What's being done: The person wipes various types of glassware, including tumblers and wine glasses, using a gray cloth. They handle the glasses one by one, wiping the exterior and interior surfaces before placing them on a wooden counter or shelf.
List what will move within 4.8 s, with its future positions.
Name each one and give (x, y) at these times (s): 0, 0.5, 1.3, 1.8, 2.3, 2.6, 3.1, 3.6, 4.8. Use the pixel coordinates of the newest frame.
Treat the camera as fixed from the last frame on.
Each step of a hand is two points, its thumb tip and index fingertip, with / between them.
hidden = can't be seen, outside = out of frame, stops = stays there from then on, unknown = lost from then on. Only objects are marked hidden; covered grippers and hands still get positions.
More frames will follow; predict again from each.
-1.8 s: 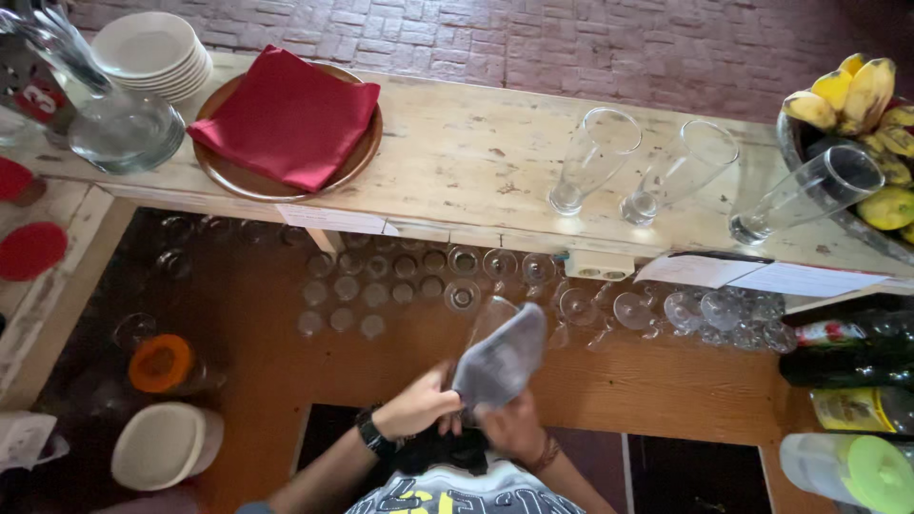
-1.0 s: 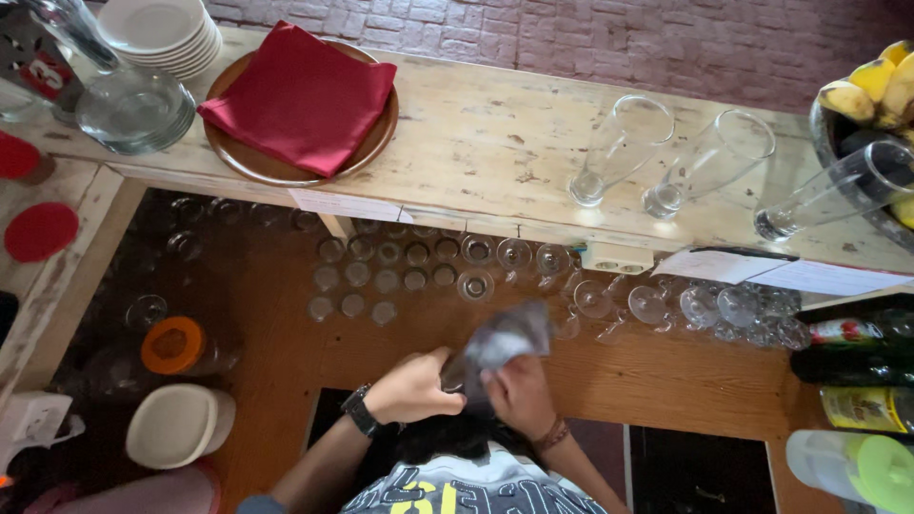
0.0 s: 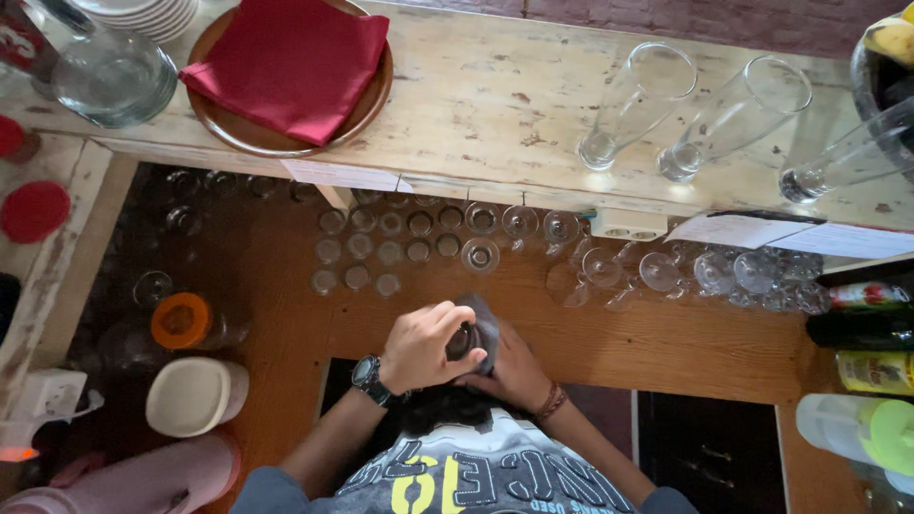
gray cloth: (484, 334) (499, 356) (492, 350) (497, 332) (501, 336) (500, 325) (475, 326) (492, 347) (507, 324)
tall clear beer glass: (466, 341) (478, 353) (473, 347) (467, 334) (477, 341) (476, 336) (468, 342) (467, 341) (462, 322)
left hand: (485, 353)/(470, 321) (489, 370)/(485, 333) (490, 365)/(485, 328) (484, 346)/(474, 314) (493, 358)/(487, 317) (488, 357)/(491, 311) (480, 358)/(474, 281) (477, 361)/(482, 302) (462, 329)/(438, 290)
right hand: (459, 384)/(471, 323) (482, 396)/(472, 339) (474, 385)/(465, 347) (471, 372)/(490, 309) (472, 368)/(484, 321) (474, 361)/(487, 319) (471, 369)/(466, 354) (469, 380)/(471, 314) (498, 354)/(500, 328)

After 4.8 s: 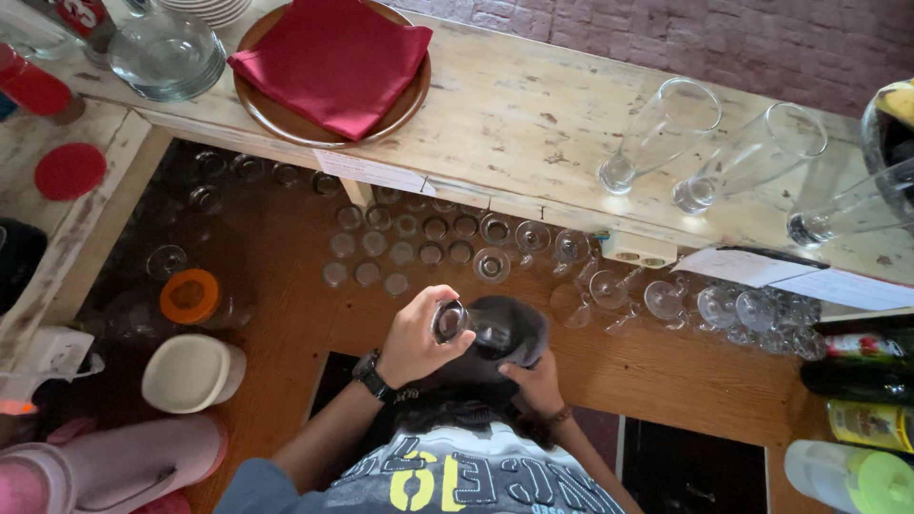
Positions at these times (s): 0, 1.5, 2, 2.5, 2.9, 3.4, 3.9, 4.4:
gray cloth: (511, 337) (507, 372) (510, 352) (493, 338) (491, 339) (488, 344) (470, 350) (487, 340)
tall clear beer glass: (473, 327) (473, 343) (470, 345) (469, 345) (467, 351) (414, 322) (239, 245) (243, 200)
left hand: (472, 333)/(452, 293) (453, 327)/(430, 320) (470, 370)/(473, 330) (477, 366)/(484, 321) (482, 377)/(488, 306) (434, 326)/(400, 269) (264, 236)/(210, 215) (266, 211)/(227, 185)
right hand: (500, 366)/(504, 340) (523, 367)/(516, 343) (534, 341)/(526, 333) (489, 368)/(493, 332) (483, 368)/(490, 330) (492, 376)/(501, 338) (491, 362)/(493, 337) (507, 355)/(510, 344)

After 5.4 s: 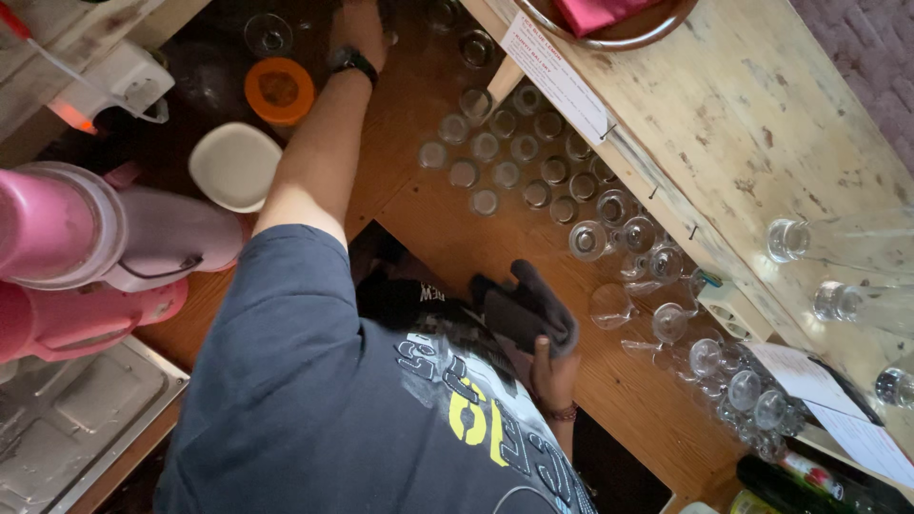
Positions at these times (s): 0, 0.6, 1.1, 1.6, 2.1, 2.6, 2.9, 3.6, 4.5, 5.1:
gray cloth: (528, 310) (556, 310) (576, 331) (588, 345) (527, 326) (573, 340) (580, 328) (540, 310) (534, 310) (535, 318)
tall clear beer glass: (843, 238) (843, 238) (887, 212) (588, 296) (517, 315) (533, 317) (538, 313) (560, 299) (530, 256) (549, 277)
left hand: (385, 31)/outside (696, 229)/(695, 191) (856, 261)/(890, 190) (551, 334)/(588, 301) (489, 329)/(527, 288) (516, 336)/(541, 337) (518, 333)/(540, 319) (549, 352)/(562, 288) (537, 306)/(539, 257) (534, 336)/(556, 269)
right hand: (540, 335)/(543, 328) (573, 347)/(582, 329) (584, 373)/(599, 354) (593, 376)/(586, 345) (547, 353)/(528, 336) (599, 364)/(585, 329) (580, 341)/(580, 315) (550, 319)/(532, 300) (511, 325)/(540, 291) (511, 336)/(538, 290)

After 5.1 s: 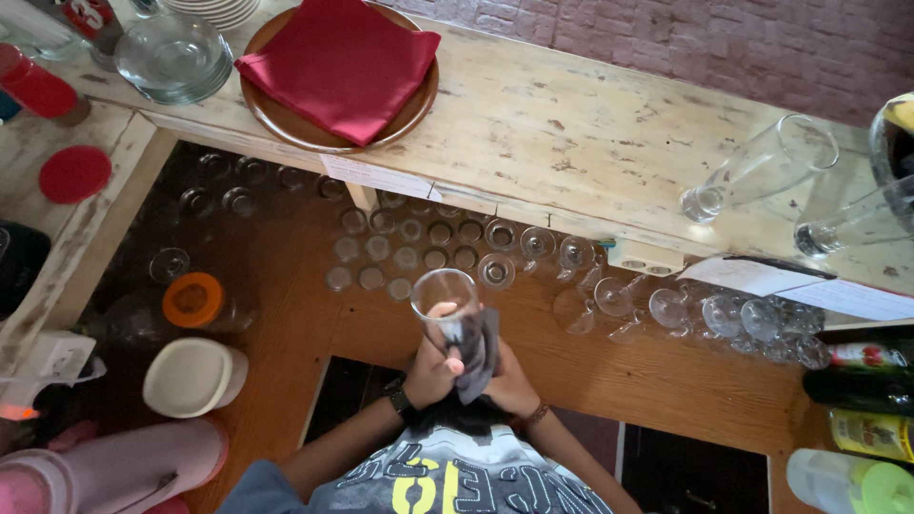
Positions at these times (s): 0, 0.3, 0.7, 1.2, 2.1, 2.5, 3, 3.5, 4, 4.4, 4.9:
gray cloth: (478, 353) (471, 354) (473, 346) (450, 356) (459, 352) (465, 349) (478, 350) (541, 356) (591, 367) (649, 378) (670, 347)
tall clear beer glass: (448, 314) (433, 313) (431, 303) (280, 272) (276, 213) (283, 204) (287, 209) (292, 214) stops
tall clear beer glass: (760, 168) (760, 168) (760, 168) (760, 168) (760, 168) (760, 168) (760, 168) (760, 168) (746, 138) (687, 256) (653, 332)
left hand: (457, 366)/(458, 305) (452, 364)/(450, 306) (453, 351)/(447, 313) (313, 319)/(285, 279) (298, 232)/(269, 197) (302, 221)/(267, 188) (306, 230)/(267, 208) (654, 240)/(632, 183) (764, 185)/(735, 129) (694, 292)/(698, 248) (658, 369)/(655, 328)
right hand: (465, 380)/(470, 329) (456, 387)/(462, 332) (474, 363)/(473, 344) (472, 359)/(463, 361) (484, 355)/(477, 357) (490, 357)/(481, 361) (494, 360)/(486, 360) (560, 369)/(551, 368) (613, 387)/(601, 380) (663, 400)/(670, 384) (656, 371)/(652, 346)

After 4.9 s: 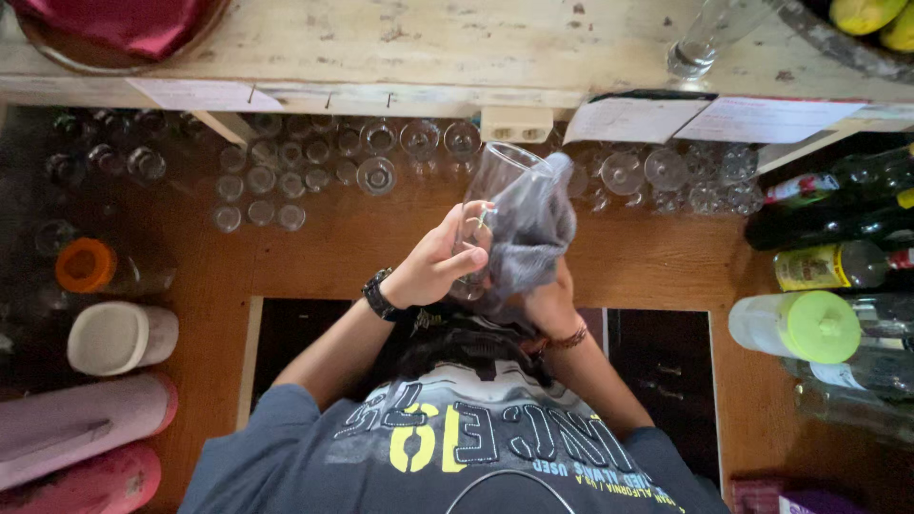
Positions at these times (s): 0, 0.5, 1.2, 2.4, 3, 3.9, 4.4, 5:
gray cloth: (533, 233) (547, 227) (496, 219) (483, 220) (483, 227) (474, 235) (483, 235) (476, 233)
tall clear beer glass: (494, 217) (493, 257) (455, 238) (441, 195) (437, 197) (435, 199) (446, 193) (440, 198)
left hand: (483, 253)/(493, 212) (466, 265)/(504, 259) (413, 215)/(468, 249) (433, 223)/(412, 162) (399, 194)/(379, 170) (385, 183)/(371, 169) (400, 197)/(381, 151) (392, 181)/(374, 166)
right hand: (518, 260)/(516, 235) (497, 242)/(517, 192) (475, 199)/(466, 182) (493, 204)/(485, 202) (490, 210)/(484, 210) (483, 215)/(478, 207) (502, 213)/(495, 203) (491, 215)/(485, 207)

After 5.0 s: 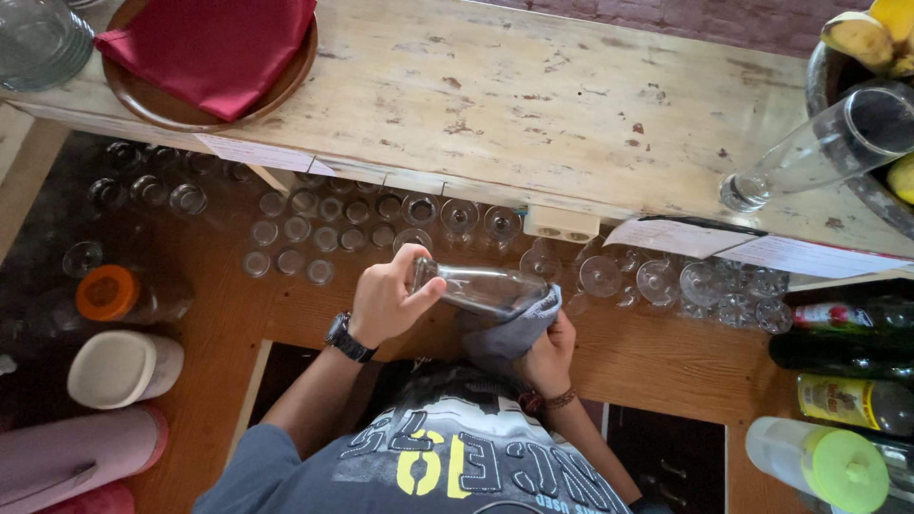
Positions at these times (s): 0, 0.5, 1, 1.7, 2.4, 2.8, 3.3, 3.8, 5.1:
left hand: (444, 279)/(426, 257) (445, 283)/(431, 263) (455, 292)/(436, 263) (437, 273)/(427, 270) (435, 271)/(428, 277) (443, 277)/(434, 273) (441, 276)/(434, 283) (444, 277)/(434, 287) (457, 306)/(439, 272)
right hand: (530, 313)/(524, 304) (534, 311)/(531, 297) (544, 310)/(540, 298) (514, 330)/(520, 319) (522, 323)/(521, 310) (518, 329)/(530, 319) (525, 323)/(527, 312) (523, 323)/(534, 313) (528, 314)/(532, 302)

